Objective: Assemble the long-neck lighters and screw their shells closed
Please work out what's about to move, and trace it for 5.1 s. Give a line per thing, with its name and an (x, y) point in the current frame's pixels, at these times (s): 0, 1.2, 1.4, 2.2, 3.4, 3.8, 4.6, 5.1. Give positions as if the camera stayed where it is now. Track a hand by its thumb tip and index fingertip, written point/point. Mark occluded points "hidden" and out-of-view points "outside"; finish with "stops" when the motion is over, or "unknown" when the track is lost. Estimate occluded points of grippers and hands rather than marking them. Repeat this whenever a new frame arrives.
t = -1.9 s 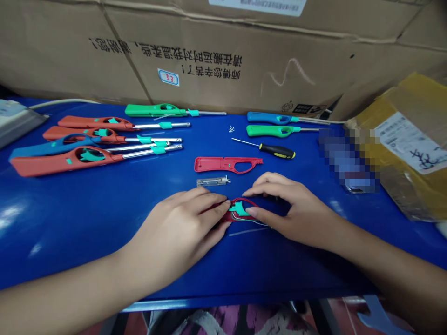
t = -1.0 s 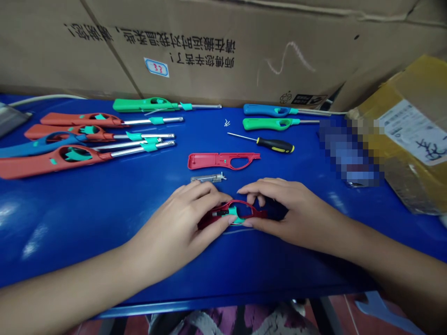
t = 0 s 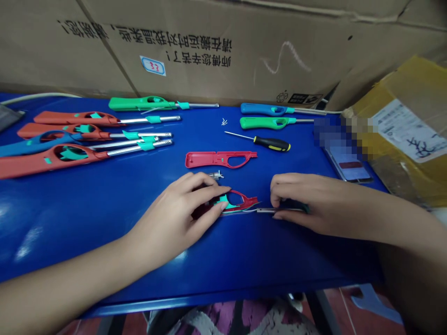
red lighter body with green trigger: (218, 202) (228, 201) (233, 205) (178, 199) (222, 195) (221, 199) (218, 199) (216, 199)
metal lighter neck tube: (279, 210) (287, 207) (288, 208) (288, 208) (284, 205) (283, 205) (255, 201) (252, 200)
left hand: (224, 204)/(233, 189) (252, 206)/(253, 210) (253, 204)/(257, 203) (257, 213)/(250, 216) (244, 209)/(245, 212) (245, 209)/(246, 211) (237, 207)/(246, 196) (237, 206)/(246, 196)
right hand: (278, 215)/(279, 214) (282, 209)/(282, 213) (284, 208)/(284, 214) (282, 210)/(284, 215) (275, 211)/(277, 212) (274, 208)/(274, 211) (267, 203)/(257, 207) (266, 207)/(257, 207)

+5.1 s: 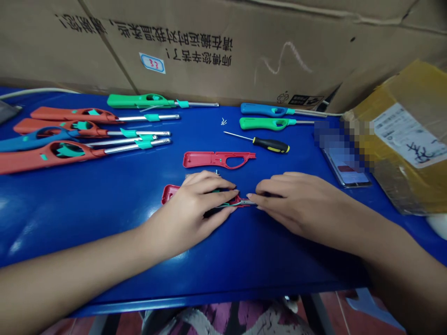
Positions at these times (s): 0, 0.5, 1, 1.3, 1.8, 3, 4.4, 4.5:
metal lighter neck tube: (249, 202) (254, 201) (260, 201) (264, 201) hidden hidden (298, 180) (298, 178)
left hand: (234, 208)/(243, 197) (235, 209)/(244, 195) (235, 207)/(244, 196) (235, 209)/(244, 196) (235, 211)/(246, 194) (222, 207)/(230, 207) (225, 204)/(232, 202) (226, 201)/(232, 197)
right hand: (263, 209)/(254, 209) (241, 200)/(248, 202) (239, 200)/(247, 201) (247, 186)/(248, 191) (243, 196)/(249, 198) (242, 206)/(237, 204) (241, 199)/(236, 203) (241, 198)/(235, 204)

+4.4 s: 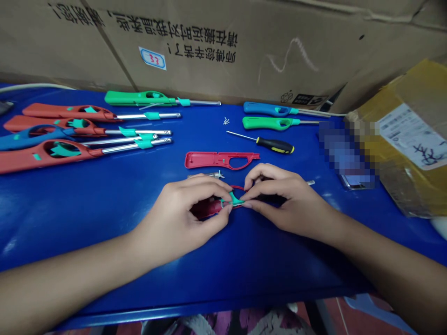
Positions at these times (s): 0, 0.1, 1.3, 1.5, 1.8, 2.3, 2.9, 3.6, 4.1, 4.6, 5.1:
red lighter body with green trigger: (212, 207) (213, 203) (222, 206) (222, 207) (220, 209) (219, 205) (217, 209) (219, 210) (219, 207) (218, 202) (217, 202)
metal lighter neck tube: (309, 183) (308, 181) (305, 184) (305, 185) (302, 188) (303, 192) (290, 175) (292, 174) (293, 174) (300, 172) (300, 173)
left hand: (231, 207)/(238, 205) (231, 205)/(238, 200) (227, 193)/(238, 185) (227, 195)/(239, 186) (224, 194)/(240, 189) (230, 212)/(233, 193) (231, 217)/(232, 204) (233, 215)/(243, 194) (229, 209)/(243, 193) (227, 202)/(244, 191) (228, 203)/(246, 192)
right hand: (247, 202)/(241, 207) (247, 201)/(241, 207) (246, 202)/(245, 209) (247, 206)/(245, 213) (245, 206)/(244, 214) (240, 210)/(240, 213) (241, 212)/(241, 201) (238, 217)/(236, 195) (240, 216)/(236, 197) (249, 207)/(246, 204) (251, 206)/(245, 208)

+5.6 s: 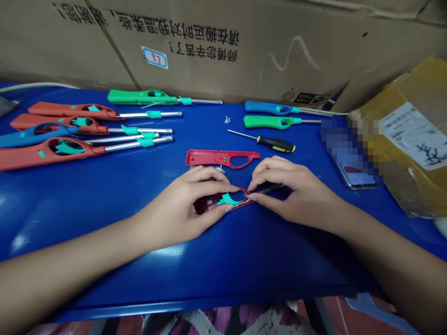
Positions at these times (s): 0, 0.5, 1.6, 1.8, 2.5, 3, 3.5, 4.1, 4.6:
red lighter body with green trigger: (215, 202) (225, 196) (227, 200) (229, 197) (235, 192) (222, 200) (215, 199) (219, 202) (221, 203)
clear gas tank with valve: (217, 168) (217, 168) (217, 168) (217, 168) (217, 168) (217, 168) (199, 177) (204, 194) (210, 200)
metal lighter neck tube: (271, 188) (281, 185) (281, 190) (283, 187) (288, 183) (276, 195) (309, 187) (304, 183) (303, 183)
left hand: (230, 206)/(245, 193) (225, 205)/(248, 206) (227, 205)/(242, 201) (227, 208)/(238, 203) (225, 211)/(240, 204) (200, 181)/(206, 167) (205, 183)/(205, 178) (206, 203)/(206, 206) (214, 206)/(224, 201)
right hand: (251, 195)/(251, 196) (265, 189)/(262, 189) (255, 196)/(256, 202) (259, 193)/(265, 200) (263, 188)/(268, 195) (257, 198)/(250, 194) (239, 203)/(238, 209) (242, 202)/(237, 206) (239, 201)/(232, 206)

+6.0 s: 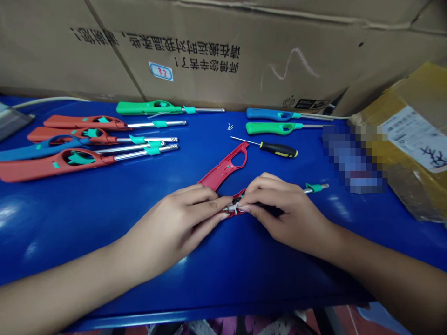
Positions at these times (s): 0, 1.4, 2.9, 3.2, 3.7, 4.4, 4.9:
red lighter body with green trigger: (232, 207) (224, 206) (231, 197) (230, 197) (229, 198) (227, 200) (226, 199)
clear gas tank with valve: (226, 209) (214, 209) hidden hidden hidden (211, 204) (211, 204)
metal lighter neck tube: (307, 190) (308, 192) (287, 195) (283, 195) (290, 188) stops
left hand: (224, 217)/(241, 205) (223, 214)/(231, 195) (217, 208)/(239, 205) (219, 211)/(242, 206) (215, 209)/(243, 206) (210, 194)/(230, 182) (200, 187)/(227, 175)
right hand: (245, 203)/(240, 214) (243, 207)/(236, 205) (263, 194)/(262, 196) (264, 196)/(262, 196) (265, 198)/(270, 198) (265, 192)/(268, 198) (264, 193)/(268, 199)

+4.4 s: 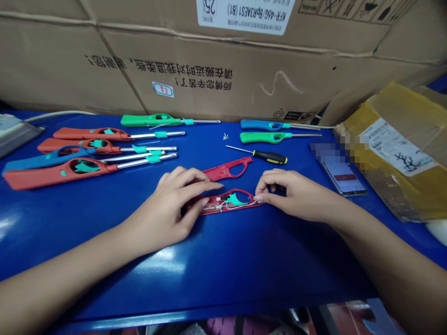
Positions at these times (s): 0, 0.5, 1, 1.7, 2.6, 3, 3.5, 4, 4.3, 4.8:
red lighter shell cover: (222, 171) (221, 171) (217, 177) (225, 187) (221, 200) stops
metal lighter neck tube: (278, 193) (277, 193) (269, 202) hidden (278, 199) (273, 201) (274, 201) (295, 196) (309, 192) (309, 187)
left hand: (205, 198)/(223, 187) (197, 191)/(221, 181) (196, 178)/(197, 173) (196, 189)/(201, 185) (210, 224)/(218, 196) (204, 212)/(213, 198) (206, 214)/(214, 199) (206, 215)/(214, 201) (209, 217)/(207, 208) (204, 212)/(210, 200)
right hand: (256, 196)/(259, 201) (255, 197)/(259, 202) (252, 184)/(253, 170) (248, 200)/(242, 189) (246, 205)/(236, 188) (245, 208)/(237, 192) (245, 205)/(240, 195) (246, 208)/(244, 198) (246, 206)/(250, 205) (247, 205)/(242, 190)

